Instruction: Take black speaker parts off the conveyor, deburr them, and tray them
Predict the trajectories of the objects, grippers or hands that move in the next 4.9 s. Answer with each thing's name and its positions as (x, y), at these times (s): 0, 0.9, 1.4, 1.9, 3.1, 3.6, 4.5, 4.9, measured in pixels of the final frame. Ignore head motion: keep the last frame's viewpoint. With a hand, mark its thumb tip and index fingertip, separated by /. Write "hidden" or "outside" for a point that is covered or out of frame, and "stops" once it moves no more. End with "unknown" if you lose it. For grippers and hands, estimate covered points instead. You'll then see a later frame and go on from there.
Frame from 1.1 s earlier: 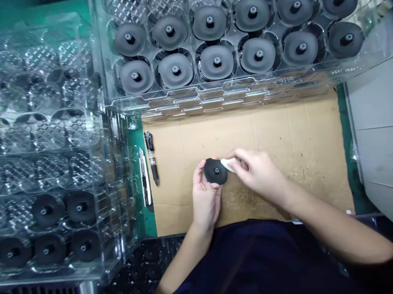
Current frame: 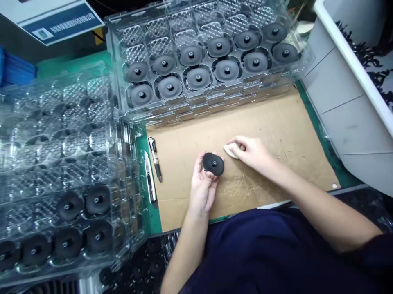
black oval speaker part: (213, 163) (239, 211) (244, 211) (249, 211) (230, 202) (248, 207) (246, 220) (242, 216)
white wedge-shaped sponge: (231, 150) (233, 225) (234, 199) (234, 177) (241, 229) (255, 193) (235, 208) (223, 217)
left hand: (213, 172)/(205, 154) (251, 233)/(235, 187) unknown
right hand: (226, 154)/(222, 153) (260, 234)/(240, 228) (265, 222)/(238, 217) (260, 190)/(241, 186) (247, 228)/(231, 233) (277, 207)/(259, 202) (254, 187)/(246, 184) (266, 228)/(245, 222)

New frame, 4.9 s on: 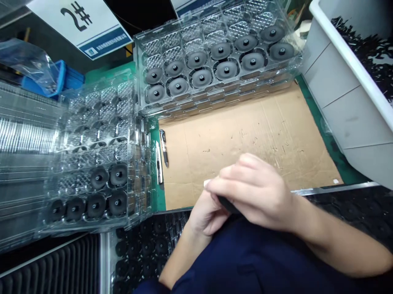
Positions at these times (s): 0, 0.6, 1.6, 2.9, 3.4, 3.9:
black oval speaker part: (224, 184) (220, 178) (210, 183) (233, 194) (216, 172) (200, 135)
white wedge-shaped sponge: (208, 184) (232, 154) (211, 194) (247, 168) stops
right hand: (236, 186)/(220, 181) (240, 155)/(231, 151) (223, 197)/(208, 193) (258, 189)/(248, 175) (231, 152)/(234, 162) (231, 104)/(233, 115)

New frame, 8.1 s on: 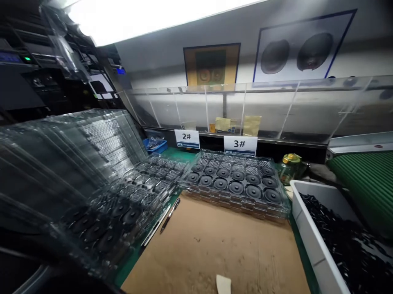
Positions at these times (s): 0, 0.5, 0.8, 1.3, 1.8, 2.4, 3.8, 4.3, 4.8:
black oval speaker part: hidden hidden outside outside (197, 248) (199, 246) (184, 286) outside outside
white wedge-shaped sponge: (223, 284) (223, 284) (223, 284) (223, 284) (227, 282) (203, 254) outside (188, 270) hidden

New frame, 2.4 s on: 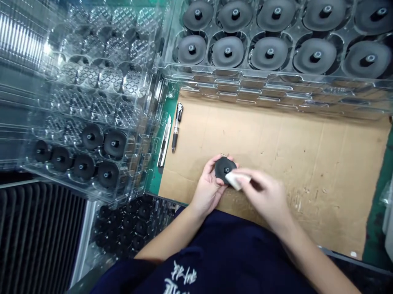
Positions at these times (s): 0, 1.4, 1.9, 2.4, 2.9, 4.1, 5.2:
black oval speaker part: (225, 170) (231, 260) outside outside hidden (239, 251) (237, 262)
white wedge-shaped sponge: (235, 180) outside outside hidden hidden (233, 265) (228, 276)
left hand: (224, 180)/(220, 158) outside/(237, 217) outside/(260, 251) outside/(262, 270) unknown
right hand: (239, 180)/(232, 175) outside outside outside outside (245, 289)/(226, 268) (265, 291)/(233, 270)

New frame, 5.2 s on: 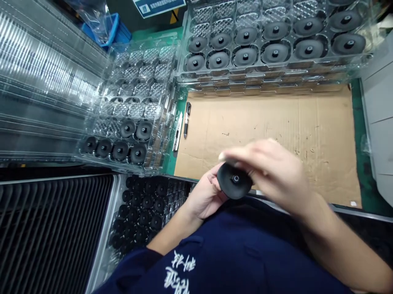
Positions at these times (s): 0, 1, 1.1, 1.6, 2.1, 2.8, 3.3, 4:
black oval speaker part: (235, 180) (228, 188) (230, 179) (219, 167) (228, 170) (227, 165) (226, 160) (230, 163)
white wedge-shaped sponge: (223, 157) (206, 174) (233, 160) (236, 161) (238, 161) (227, 161) (264, 137) hidden
left hand: (234, 178)/(236, 163) (226, 174)/(236, 169) (224, 174)/(237, 167) (204, 170)/(221, 150) (220, 171)/(225, 150) (219, 167)/(222, 147) (217, 163)/(225, 143) (220, 160)/(227, 144)
right hand: (246, 165)/(226, 159) (235, 173)/(218, 171) (237, 168)/(222, 164) (249, 160)/(242, 155) (246, 168)/(227, 162) (247, 164)/(233, 156) (255, 154)/(251, 136) (253, 155)/(234, 152)

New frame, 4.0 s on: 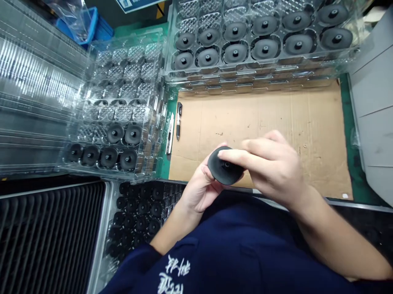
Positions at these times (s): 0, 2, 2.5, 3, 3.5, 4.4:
black oval speaker part: (225, 166) (204, 171) (213, 170) (211, 175) (220, 193) (227, 185)
left hand: (214, 164)/(221, 145) (186, 175)/(204, 149) (227, 182)/(192, 155) (226, 191)/(186, 145) (230, 215)/(216, 149) (238, 211)/(217, 148)

